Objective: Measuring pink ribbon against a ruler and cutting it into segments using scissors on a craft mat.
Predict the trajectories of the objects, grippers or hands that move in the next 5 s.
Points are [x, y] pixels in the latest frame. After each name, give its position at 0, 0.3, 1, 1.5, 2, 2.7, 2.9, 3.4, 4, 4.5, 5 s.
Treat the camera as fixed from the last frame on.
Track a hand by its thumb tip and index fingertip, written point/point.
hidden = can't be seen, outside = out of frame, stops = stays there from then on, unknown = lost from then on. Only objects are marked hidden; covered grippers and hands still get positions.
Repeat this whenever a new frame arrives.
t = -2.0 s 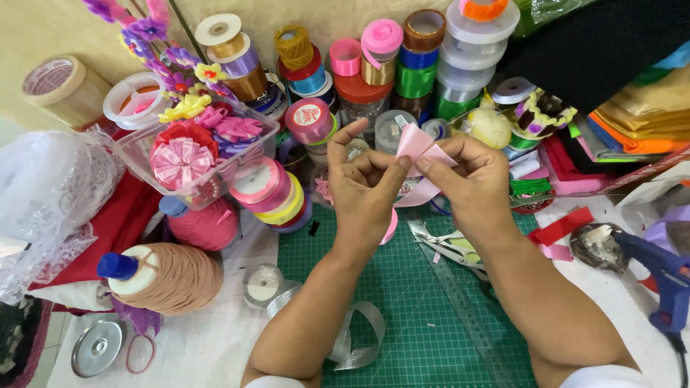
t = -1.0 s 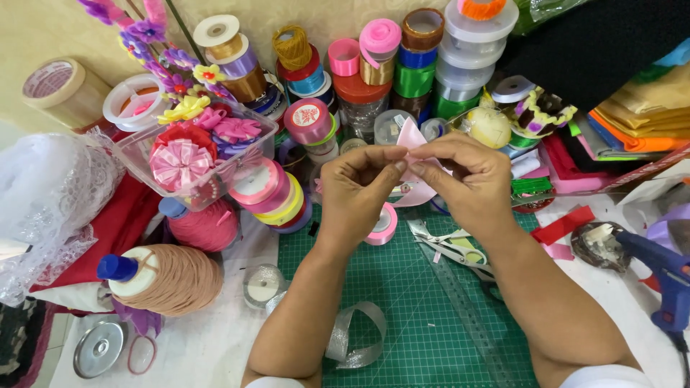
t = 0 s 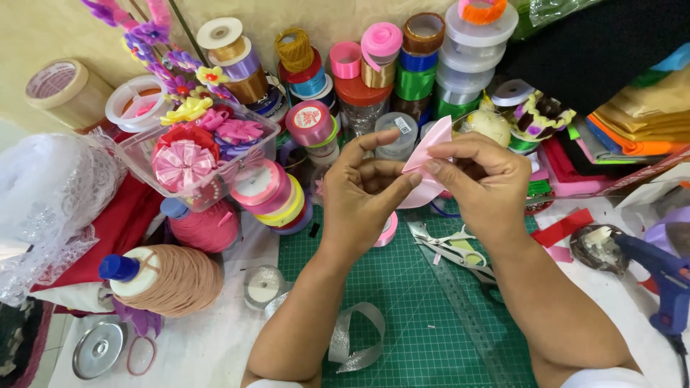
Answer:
light pink satin ribbon: [427, 157] [426, 158] [427, 154] [422, 160] [426, 161] [420, 168] [418, 169] [421, 173] [407, 177] stops
left hand: [420, 176]/[397, 133] [421, 175]/[403, 146] [415, 163]/[388, 137] [411, 164]/[363, 121] [409, 159]/[357, 121] [408, 162]/[354, 121] [408, 162]/[354, 120] [411, 165]/[360, 120] [404, 163]/[354, 122] stops
right hand: [423, 161]/[428, 150] [423, 160]/[428, 151] [421, 159]/[426, 152] [417, 168]/[437, 127] [422, 167]/[451, 119] [425, 160]/[441, 124] [423, 158]/[436, 130] [427, 155]/[431, 143] [418, 162]/[418, 160] [427, 168]/[403, 160] [415, 167]/[412, 160]

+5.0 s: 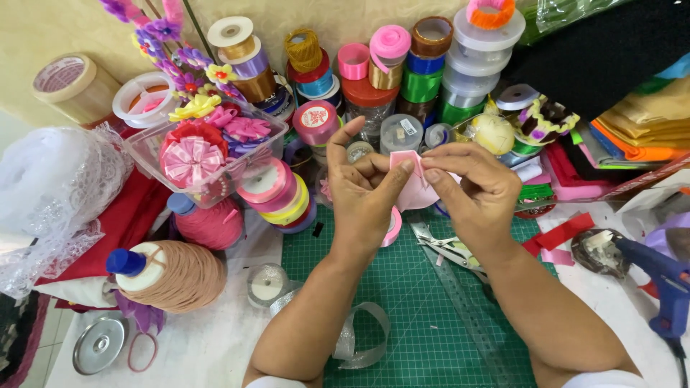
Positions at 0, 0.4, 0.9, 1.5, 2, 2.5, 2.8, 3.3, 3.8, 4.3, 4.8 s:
light pink satin ribbon: [412, 178] [413, 179] [414, 179] [415, 199] [420, 193] [411, 177] [408, 172] [411, 169] [413, 175] [412, 177] [412, 184]
left hand: [408, 162]/[360, 123] [413, 165]/[362, 121] [415, 166]/[370, 120] [423, 185]/[392, 126] [424, 179]/[392, 126] [403, 161]/[362, 113] [403, 161]/[361, 112] [412, 166]/[356, 106] [418, 175]/[366, 109] [414, 177]/[367, 112] [417, 184]/[376, 115]
right hand: [424, 167]/[422, 160] [420, 171]/[425, 151] [418, 174]/[421, 150] [421, 193]/[422, 155] [425, 191]/[426, 148] [402, 211]/[417, 176] [401, 188]/[404, 187] [416, 177]/[415, 173] [419, 178]/[430, 179] [418, 177]/[428, 178] [417, 187]/[436, 159]

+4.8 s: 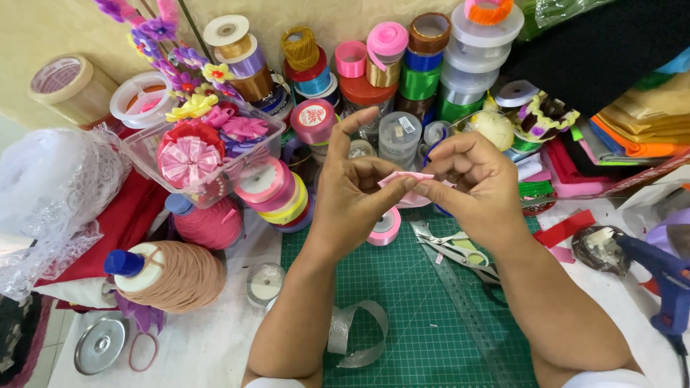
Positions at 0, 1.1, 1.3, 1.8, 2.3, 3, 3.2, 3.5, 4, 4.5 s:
light pink satin ribbon: [410, 182] [422, 158] [420, 158] [414, 170] [414, 172] [416, 171] [417, 173] [423, 176] [435, 173] [422, 168]
left hand: [414, 182]/[373, 113] [429, 162]/[385, 124] [425, 164]/[383, 122] [418, 163]/[373, 116] [418, 168]/[370, 113] [424, 170]/[365, 110] [426, 173]/[367, 109] [428, 175]/[372, 116] [411, 163]/[369, 111] [413, 179]/[368, 112]
right hand: [414, 185]/[433, 157] [430, 157]/[455, 143] [428, 160]/[450, 144] [419, 169]/[430, 149] [424, 169]/[434, 151] [431, 165]/[445, 149] [428, 178]/[446, 154] [428, 177]/[435, 165] [442, 169]/[451, 168] [420, 176]/[418, 192]

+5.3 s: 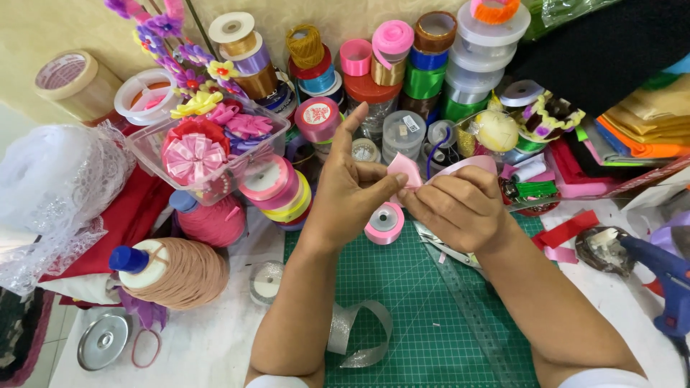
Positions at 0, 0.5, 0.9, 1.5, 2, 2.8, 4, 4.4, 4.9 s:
light pink satin ribbon: [406, 172] [407, 172] [417, 179] [419, 184] [415, 170] [411, 168] [423, 180] stops
left hand: [403, 179]/[364, 109] [406, 182]/[365, 108] [410, 186]/[386, 117] [422, 203]/[392, 122] [411, 176]/[384, 114] [403, 175]/[376, 104] [423, 165]/[380, 112] [420, 160]/[376, 113] [425, 163]/[380, 116]
right hand: [404, 181]/[407, 199] [403, 183]/[412, 193] [417, 192]/[423, 196] [418, 194]/[425, 187] [416, 179]/[421, 184] [415, 168]/[425, 182] [428, 167]/[434, 156] stops

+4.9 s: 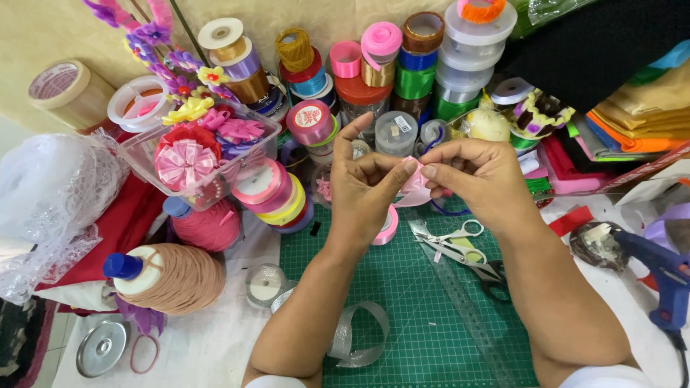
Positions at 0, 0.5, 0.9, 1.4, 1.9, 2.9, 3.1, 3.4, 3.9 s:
light pink satin ribbon: [414, 180] [416, 184] [414, 178] [419, 165] [415, 167] [413, 165] [414, 171] [423, 181] [431, 177]
left hand: [415, 164]/[369, 118] [417, 168]/[368, 113] [398, 156]/[363, 112] [414, 176]/[375, 118] [419, 176]/[378, 119] [404, 166]/[360, 113] [402, 169]/[362, 112] [413, 183]/[379, 118] [417, 188]/[395, 127]
right hand: [424, 171]/[423, 162] [420, 169]/[419, 169] [423, 165]/[421, 167] [428, 155]/[427, 157] [422, 157]/[421, 156] [424, 161]/[424, 125] [417, 176]/[421, 128] [423, 166]/[424, 151] [428, 157]/[434, 137]

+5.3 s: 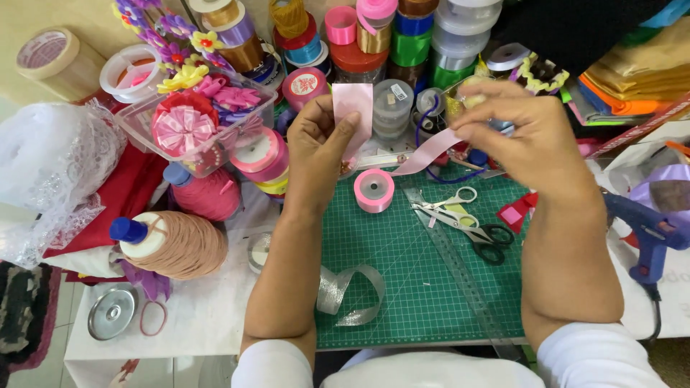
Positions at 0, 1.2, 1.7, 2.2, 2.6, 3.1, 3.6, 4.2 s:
light pink satin ribbon: [354, 113] [415, 135] [474, 100] [577, 69] [433, 127] [447, 174] [476, 137] [399, 143]
pink ribbon spool: [374, 190] [374, 190] [380, 187] [359, 189] [364, 184] stops
left hand: [355, 114]/[355, 104] [405, 138]/[394, 126] [405, 203]/[380, 170] [422, 192]/[412, 155] [459, 173]/[453, 147] [420, 181]/[421, 149] [454, 146]/[467, 131] [394, 79]/[421, 67]
right hand: [469, 121]/[463, 117] [413, 144]/[421, 141] [467, 109]/[489, 103] [562, 77]/[575, 69] [441, 122]/[432, 114] unknown

